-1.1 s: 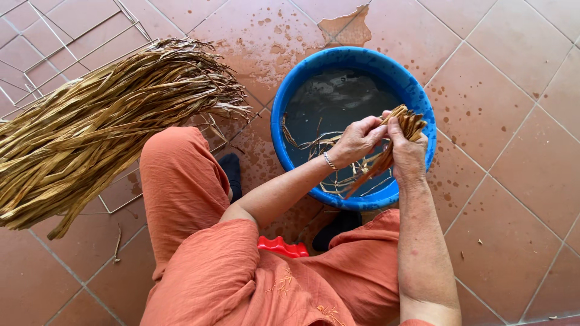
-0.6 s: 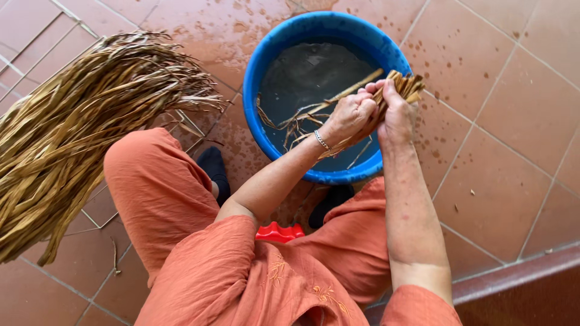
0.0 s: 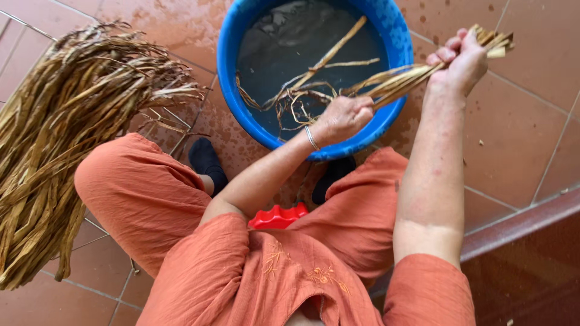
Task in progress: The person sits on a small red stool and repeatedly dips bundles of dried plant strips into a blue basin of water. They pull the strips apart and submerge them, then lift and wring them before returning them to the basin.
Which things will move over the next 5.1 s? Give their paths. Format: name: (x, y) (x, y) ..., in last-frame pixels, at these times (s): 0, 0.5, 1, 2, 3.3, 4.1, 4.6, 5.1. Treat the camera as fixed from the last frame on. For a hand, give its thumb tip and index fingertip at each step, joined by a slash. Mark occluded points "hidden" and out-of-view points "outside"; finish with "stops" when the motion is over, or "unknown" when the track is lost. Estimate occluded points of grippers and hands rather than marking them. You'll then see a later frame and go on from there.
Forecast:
small bundle of wet plant strips: (399, 81) (422, 96) (421, 108) (387, 107) (377, 98) (333, 80) (361, 46) (396, 76)
loose tan plant strip: (319, 65) (319, 65) (319, 65) (316, 12) (325, 69) hidden hidden hidden
left hand: (366, 107)/(363, 112) (325, 128)/(321, 132) (297, 129)/(298, 128) (304, 38)/(306, 32) (344, 64)/(352, 58) (331, 43)/(339, 41) (351, 54)/(347, 69) (336, 102)/(332, 112)
right hand: (483, 23)/(470, 27) (542, 67)/(535, 63) (531, 76)/(523, 76) (402, 52)/(397, 59) (385, 51)/(380, 50) (340, 27)/(335, 22) outside (513, 32)/(505, 29)

